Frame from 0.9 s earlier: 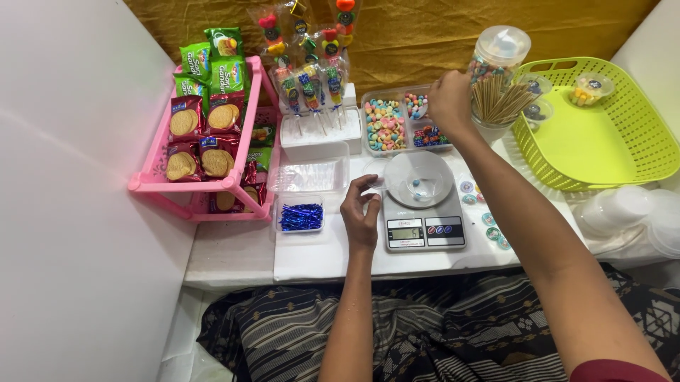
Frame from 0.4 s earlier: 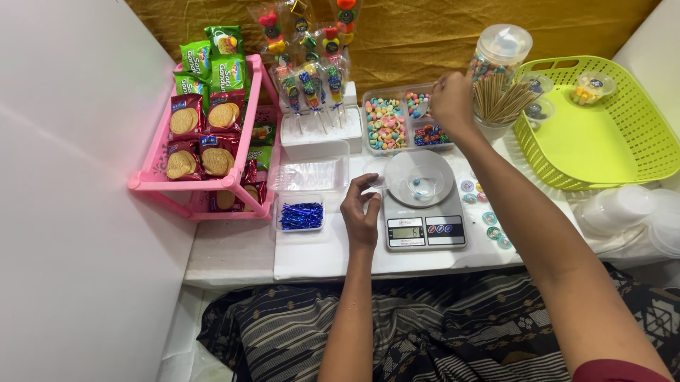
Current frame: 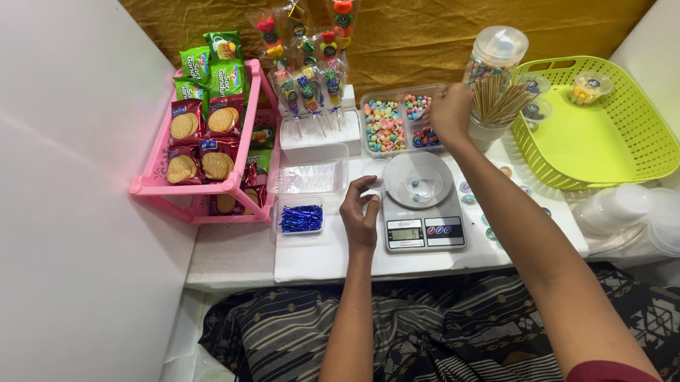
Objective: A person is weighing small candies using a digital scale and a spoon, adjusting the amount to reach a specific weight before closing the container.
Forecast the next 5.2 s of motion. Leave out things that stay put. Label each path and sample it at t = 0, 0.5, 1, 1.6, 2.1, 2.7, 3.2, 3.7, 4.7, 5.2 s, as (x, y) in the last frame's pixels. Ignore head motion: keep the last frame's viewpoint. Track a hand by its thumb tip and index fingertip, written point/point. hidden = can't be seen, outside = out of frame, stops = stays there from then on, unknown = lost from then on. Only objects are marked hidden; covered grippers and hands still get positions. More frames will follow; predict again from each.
small metal spoon: (423, 120) (428, 114) (450, 138) (437, 187) (436, 185) (453, 116) (422, 107) (437, 104) (425, 99) (426, 101)
small blue candy: hidden (416, 111) (429, 133) (416, 187) stops
right hand: (431, 96)/(429, 104) (437, 109)/(433, 116) (475, 136)/(466, 138) (445, 194)/(443, 191) (452, 192)/(446, 189) (463, 127)/(456, 115) (436, 113)/(421, 111) (449, 107)/(435, 103) (428, 81)/(430, 89) (432, 98)/(431, 97)

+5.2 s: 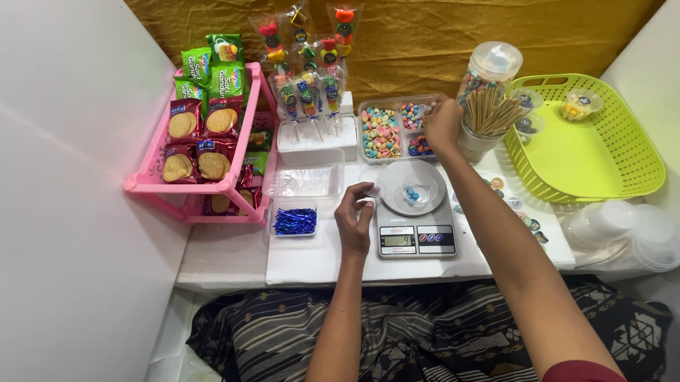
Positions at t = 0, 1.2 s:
right hand: (429, 108)/(428, 107) (444, 112)/(435, 108)

